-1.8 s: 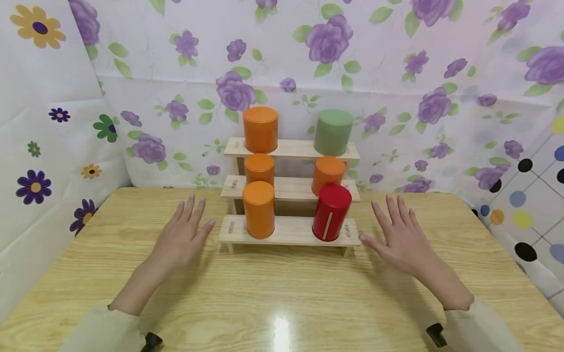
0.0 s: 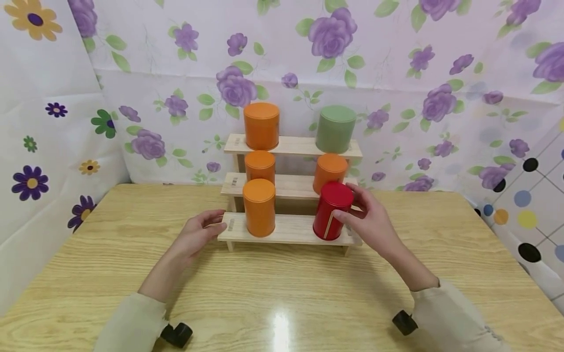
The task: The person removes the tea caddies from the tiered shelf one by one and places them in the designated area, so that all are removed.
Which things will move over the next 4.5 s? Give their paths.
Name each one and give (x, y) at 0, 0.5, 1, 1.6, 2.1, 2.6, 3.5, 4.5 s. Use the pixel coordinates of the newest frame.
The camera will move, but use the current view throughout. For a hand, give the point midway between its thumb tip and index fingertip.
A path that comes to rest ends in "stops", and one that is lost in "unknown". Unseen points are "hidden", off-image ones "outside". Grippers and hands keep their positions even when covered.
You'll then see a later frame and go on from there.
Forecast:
red cylindrical tea caddy: (332, 211) (332, 211) (333, 211) (335, 211) (344, 208) (355, 211) (376, 203) (389, 191)
right hand: (336, 196) (332, 198) (331, 198) (332, 197) (342, 193) (353, 194) (374, 186) (387, 176)

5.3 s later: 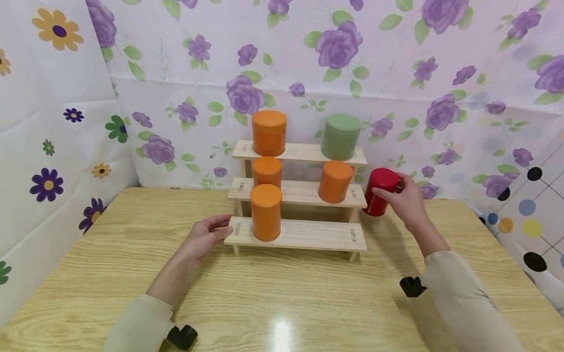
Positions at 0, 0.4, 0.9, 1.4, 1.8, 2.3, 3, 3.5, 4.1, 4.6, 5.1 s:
right hand: (378, 179) (378, 177) (382, 180) (383, 181) (384, 182) (391, 178) (383, 166) (352, 157) (298, 170) (284, 181) (274, 188)

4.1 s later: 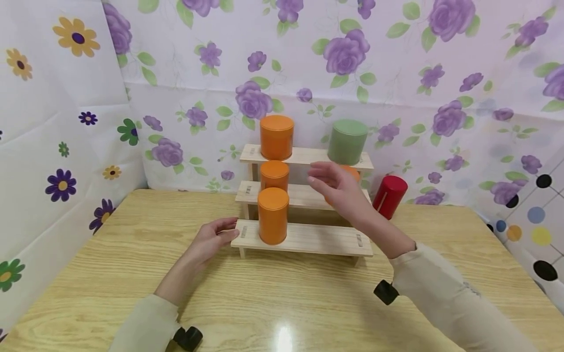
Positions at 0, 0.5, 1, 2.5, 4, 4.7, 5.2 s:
tall orange tea caddy: (273, 216) (273, 216) (273, 216) (273, 216) (306, 218) (329, 217) (341, 218)
right hand: (305, 173) (291, 184) (281, 191) (272, 203) (306, 201) (329, 200) (341, 200)

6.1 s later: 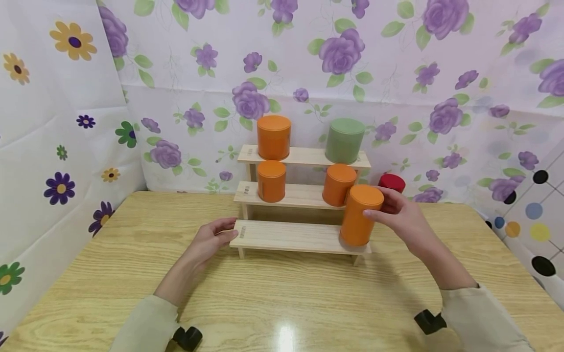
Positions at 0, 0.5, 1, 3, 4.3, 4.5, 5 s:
tall orange tea caddy: (360, 215) (378, 215) (390, 213) hidden (412, 199) stops
right hand: (362, 198) (379, 196) (390, 194) unknown

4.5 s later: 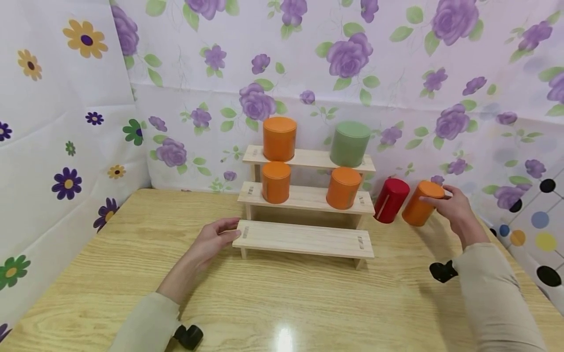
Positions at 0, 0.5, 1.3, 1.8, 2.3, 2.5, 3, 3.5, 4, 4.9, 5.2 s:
short orange tea caddy: (344, 188) (344, 188) (344, 188) (344, 188) (344, 188) (344, 188) (344, 188) (343, 188) (343, 187) (352, 186) (362, 190)
right hand: (426, 188) (431, 175) (414, 165) (390, 168) (370, 171) (366, 173) (353, 174) (345, 177) (341, 179) (352, 175) (361, 178)

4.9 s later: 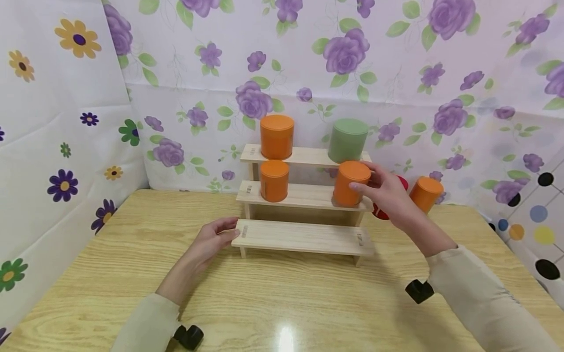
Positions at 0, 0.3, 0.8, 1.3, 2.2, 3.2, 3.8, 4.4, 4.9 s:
short orange tea caddy: (351, 184) (360, 187) (380, 187) (394, 189) (403, 202) (402, 217) (399, 224) stops
right hand: (350, 173) (359, 176) (378, 176) (392, 178) (399, 194) (401, 207) (397, 214) stops

